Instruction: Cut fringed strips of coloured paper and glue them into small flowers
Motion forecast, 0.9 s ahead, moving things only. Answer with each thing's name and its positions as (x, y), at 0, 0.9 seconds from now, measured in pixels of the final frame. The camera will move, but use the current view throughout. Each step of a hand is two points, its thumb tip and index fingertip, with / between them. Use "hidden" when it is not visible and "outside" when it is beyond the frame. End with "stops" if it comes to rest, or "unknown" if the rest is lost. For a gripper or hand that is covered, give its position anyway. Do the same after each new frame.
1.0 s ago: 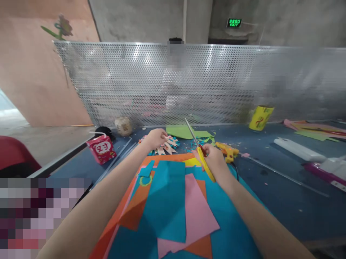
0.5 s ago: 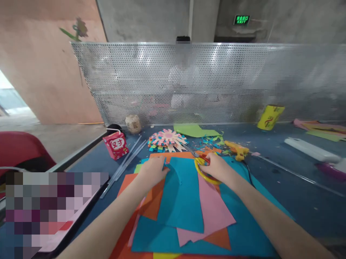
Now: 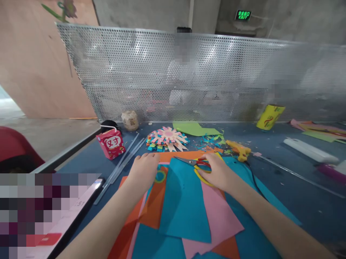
left hand: (154, 166)/(158, 162) (174, 174)/(174, 166)
right hand: (197, 169)/(198, 163) (191, 174)/(183, 165)

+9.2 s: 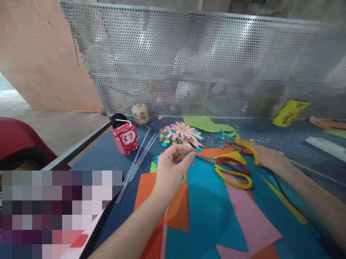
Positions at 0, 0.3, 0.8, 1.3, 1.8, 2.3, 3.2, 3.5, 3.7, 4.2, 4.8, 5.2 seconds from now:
green serrated paper disc with blue centre: (184, 178) (184, 178) (184, 178) (184, 178) (184, 178) (184, 178) (176, 184) (178, 192) (180, 189) (204, 175) (216, 164) (219, 168)
small blue paper strip: (197, 150) (198, 150) (196, 151) (193, 151) (191, 151) (187, 148) (180, 142) (181, 142) (181, 142) hidden hidden hidden
left hand: (196, 152)/(191, 151) (196, 153)/(192, 152) (201, 168)/(201, 168) (200, 165)/(205, 166) (188, 149)/(188, 150) (175, 139)/(175, 141) (177, 141)/(176, 142) (177, 140)/(176, 141) (176, 140)/(175, 142) (186, 149)/(188, 148) (196, 155)/(197, 153) (198, 158)/(200, 156)

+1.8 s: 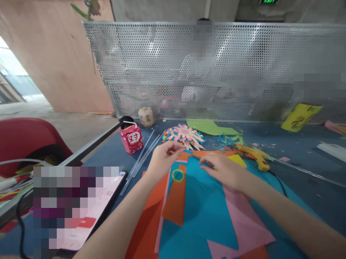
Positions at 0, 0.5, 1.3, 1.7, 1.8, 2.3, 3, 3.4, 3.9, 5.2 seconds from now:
green serrated paper disc with blue centre: (178, 175) (178, 175) (175, 182) (177, 189) (178, 187) (200, 175) (212, 165) (213, 168) (212, 168) (217, 171)
small blue paper strip: (189, 152) (185, 148) (179, 143) (180, 143) (180, 142) hidden hidden hidden hidden (202, 162)
left hand: (186, 150)/(186, 151) (175, 140)/(174, 142) (176, 141)/(175, 143) (176, 141)/(175, 142) (175, 140)/(175, 143) (184, 149)/(186, 148) (193, 155)/(193, 153) (194, 157)/(195, 156) (198, 161)/(202, 161) (222, 169)/(246, 168)
right hand: (203, 166)/(200, 167) (181, 179)/(174, 166) (176, 188)/(169, 177) (179, 193)/(170, 180) (180, 189)/(171, 176) (197, 171)/(197, 163) (207, 167)/(214, 160) (208, 170)/(217, 166) (209, 170)/(215, 165) (224, 179)/(217, 177)

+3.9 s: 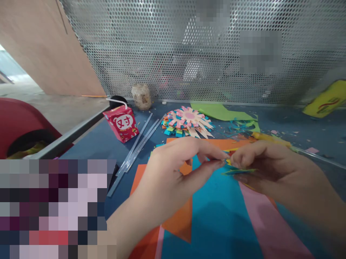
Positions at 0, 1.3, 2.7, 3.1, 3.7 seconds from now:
green serrated paper disc with blue centre: (240, 171) (251, 178) (246, 178) (244, 180) (241, 184)
right hand: (234, 174)/(244, 167) (260, 189)/(257, 191) (236, 183)/(247, 171) unknown

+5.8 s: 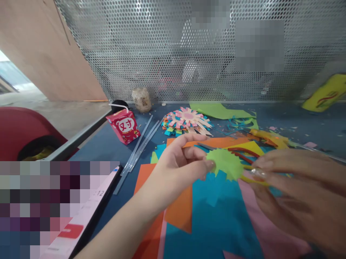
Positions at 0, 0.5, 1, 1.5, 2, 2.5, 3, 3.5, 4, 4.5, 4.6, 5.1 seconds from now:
green serrated paper disc with blue centre: (225, 164) (223, 164) (219, 165) (218, 167) (229, 185) (229, 185) (229, 184) (225, 180) (210, 194) (205, 185) (204, 183) (200, 176)
small blue paper strip: (220, 180) (219, 180) (219, 188) (220, 196) (220, 204) hidden hidden hidden hidden hidden hidden (215, 182)
left hand: (215, 162)/(207, 141) (216, 163)/(209, 144) (212, 160)/(206, 143) (213, 164)/(210, 152) (220, 184)/(222, 170) (222, 184)/(221, 170) (222, 182)/(221, 170) (217, 180)/(217, 168) (203, 185)/(210, 175) (208, 155)/(199, 133) (218, 171)/(222, 138) (211, 163)/(208, 129)
right hand: (254, 184)/(252, 182) (238, 179)/(228, 183) (248, 171)/(251, 170) (246, 156)/(251, 161) (240, 162)/(245, 164) (243, 166)/(256, 172) (248, 167)/(253, 171) (245, 167)/(250, 173) (245, 167)/(253, 176) (237, 168)/(239, 169) (238, 166)/(232, 162) (237, 172)/(220, 164)

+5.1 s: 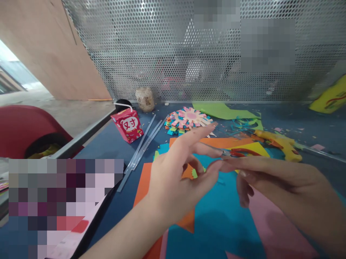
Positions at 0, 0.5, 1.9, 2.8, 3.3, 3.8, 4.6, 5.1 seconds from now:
yellow hot glue gun: (279, 143) (279, 143) (275, 139) (302, 113) (265, 136) (259, 142) (260, 145) (273, 156)
left hand: (215, 163)/(213, 129) (205, 154)/(200, 125) (250, 230)/(270, 236) (233, 161)/(221, 153) (222, 152)/(201, 126) (236, 173)/(220, 131) (235, 161)/(213, 133) (214, 148)/(199, 139)
right hand: (242, 173)/(225, 164) (233, 184)/(212, 171) (281, 142)/(287, 143) (303, 127)/(313, 147) (284, 158)/(301, 174) (281, 162)/(290, 176) (286, 163)/(296, 179) (285, 171)/(281, 176)

